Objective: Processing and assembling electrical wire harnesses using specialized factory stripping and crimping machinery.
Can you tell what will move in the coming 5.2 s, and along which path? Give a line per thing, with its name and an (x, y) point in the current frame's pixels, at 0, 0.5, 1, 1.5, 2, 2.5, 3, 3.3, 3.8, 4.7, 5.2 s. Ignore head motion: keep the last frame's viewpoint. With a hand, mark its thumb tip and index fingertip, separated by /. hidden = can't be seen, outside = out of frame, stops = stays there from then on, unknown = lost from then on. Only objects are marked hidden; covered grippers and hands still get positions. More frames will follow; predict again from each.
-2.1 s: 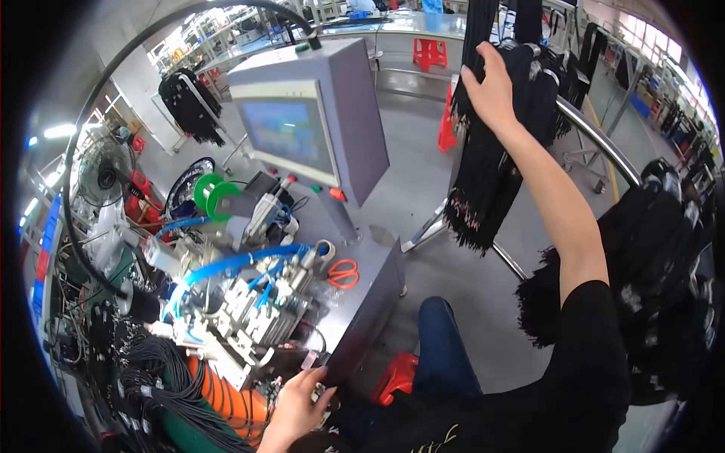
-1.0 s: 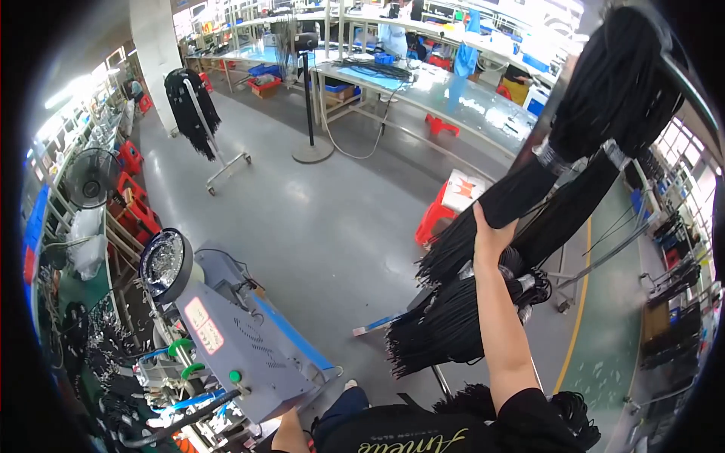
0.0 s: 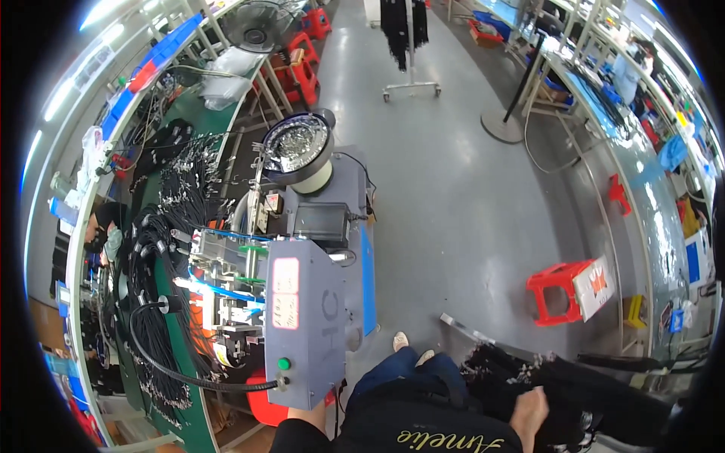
orange-handled scissors: hidden (362, 369) (383, 239) (320, 171) (291, 201) (265, 218) (261, 224) (260, 230) (256, 232) (247, 229) (248, 228)
left hand: (342, 394)/(337, 392) (362, 385)/(360, 382) (396, 258)/(384, 254) (318, 182)/(309, 181) (257, 254)/(260, 257) (257, 255)/(256, 258) (262, 254)/(259, 259) (263, 255)/(257, 262) (262, 253)/(257, 261) (257, 253)/(254, 258) (266, 236)/(265, 239)
right hand: (539, 394)/(542, 390) (405, 271)/(403, 273) (395, 251)/(383, 246) (321, 176)/(320, 185) (283, 199)/(288, 215) (261, 218)/(265, 232) (256, 229)/(268, 238) (253, 237)/(268, 244) (252, 240)/(265, 244) (245, 238)/(257, 237) (245, 239)/(260, 242)

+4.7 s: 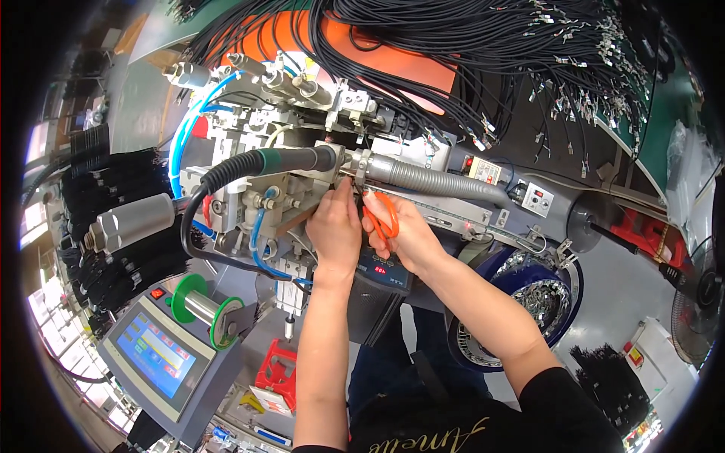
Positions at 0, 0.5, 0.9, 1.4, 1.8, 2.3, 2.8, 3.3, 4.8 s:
orange-handled scissors: (379, 211) (384, 209) (379, 212) (384, 217) (397, 231) (402, 229) (388, 222) (382, 219) (386, 201)
left hand: (348, 191)/(344, 178) (356, 240)/(356, 234) (467, 333)/(472, 325) (362, 226)/(339, 191) (362, 227)/(340, 190) (363, 230)/(346, 190) (361, 230)/(337, 192) (363, 227)/(340, 191) (366, 259)/(358, 244)
right hand: (371, 188)/(368, 214) (369, 188)/(367, 206) (366, 190)/(367, 205) (367, 197)/(367, 203) (395, 226)/(392, 210) (397, 237)/(393, 212) (405, 227)/(387, 204) (401, 224)/(384, 204) (379, 215)/(386, 215)

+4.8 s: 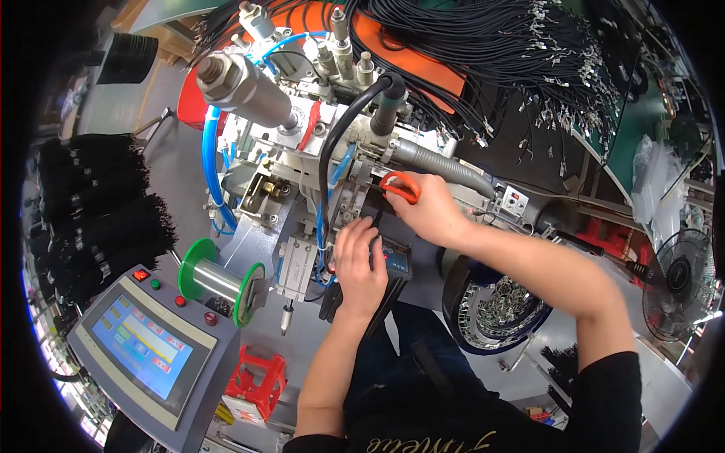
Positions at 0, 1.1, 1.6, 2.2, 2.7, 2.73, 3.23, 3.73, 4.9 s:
orange-handled scissors: (398, 186) (432, 251) (382, 345) (209, 344) hidden hidden hidden hidden (245, 140)
long taped bundle of black cables: hidden hidden (120, 426) (120, 426) outside outside outside hidden hidden
left hand: (375, 241)/(371, 224) (370, 212)/(367, 174) (331, 348)/(325, 339) (187, 399)/(183, 405) (165, 414)/(171, 419) (160, 410)/(167, 414) (133, 338)/(139, 339) (127, 283)/(134, 282) (135, 135)/(135, 141)
right hand: (391, 198)/(397, 199) (424, 246)/(415, 242) (379, 342)/(378, 327) (209, 313)/(214, 317) (188, 170)/(196, 178) (190, 166)/(200, 171) (162, 137)/(171, 146) (155, 114)/(163, 123) (252, 136)/(266, 134)

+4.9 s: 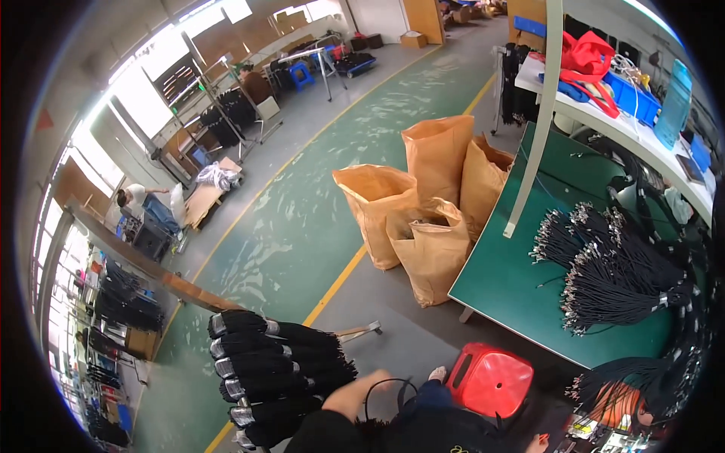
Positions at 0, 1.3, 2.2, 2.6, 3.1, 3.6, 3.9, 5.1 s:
orange-handled scissors: (542, 439) outside outside stops
bunch of black cables with stripped colored ends: (629, 371) (629, 371) (629, 371) (629, 371) (629, 371) (624, 359) (625, 361) (641, 359)
red plastic stool: (491, 383) (491, 383) (487, 373) (486, 380) (490, 386) (519, 411) stops
left hand: (399, 384)/(393, 385) (521, 284)/(515, 269) (511, 274)/(506, 258) (516, 272)/(511, 257) (515, 276)/(512, 262) (597, 374)/(606, 384) (589, 390)/(598, 406) (591, 406)/(595, 415)
right hand: (538, 432)/(544, 430) outside (482, 390)/(491, 388) (486, 376)/(496, 369) (492, 387)/(504, 382) (522, 419)/(522, 419) (570, 445)/(575, 446) outside

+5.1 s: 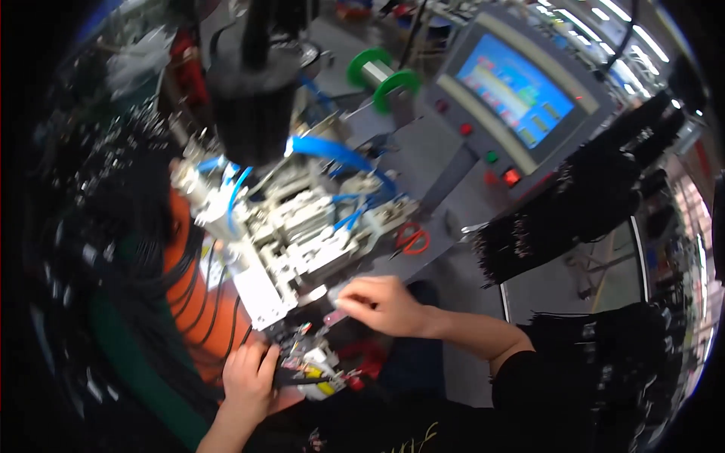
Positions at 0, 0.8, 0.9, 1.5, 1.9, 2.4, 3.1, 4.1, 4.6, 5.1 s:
bunch of black cables with stripped colored ends: (153, 334) (163, 335) (163, 338) (161, 338) (155, 339) (158, 337) (174, 342) stops
left hand: (280, 374)/(275, 347) (273, 374)/(272, 351) (271, 375)/(269, 350) (271, 373)/(268, 351) (267, 371)/(265, 349) (276, 371)/(263, 353) (299, 374)/(289, 350) (308, 357)/(302, 345) (312, 361)/(306, 353) (301, 366)/(300, 332)
right hand: (352, 292)/(353, 290) (511, 121)/(505, 98) (495, 153)/(492, 130) (386, 296)/(380, 293) (360, 315)/(354, 309) (300, 365)/(286, 354) (313, 348)/(298, 338) (322, 336)/(310, 329) (317, 338)/(313, 336) (319, 330)/(321, 327)

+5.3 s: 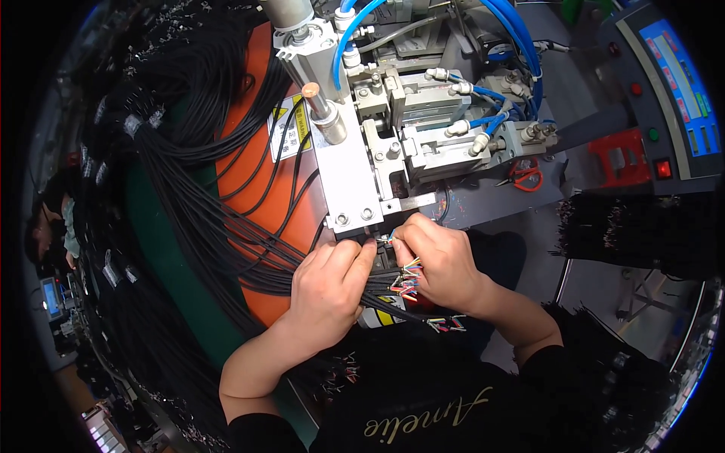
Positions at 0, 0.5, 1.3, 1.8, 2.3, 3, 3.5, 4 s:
left hand: (356, 286)/(373, 242) (360, 283)/(379, 244) (364, 281)/(385, 246) (364, 274)/(381, 244) (337, 276)/(345, 242) (363, 298)/(368, 263) (368, 281)/(371, 264) (374, 284)/(373, 265)
right hand: (395, 243)/(401, 242) (398, 246)/(400, 243) (398, 246)/(398, 240) (397, 241)/(396, 233) (395, 257)/(388, 246) (393, 266)/(375, 254) (388, 261)/(376, 244) (393, 259)/(378, 254)

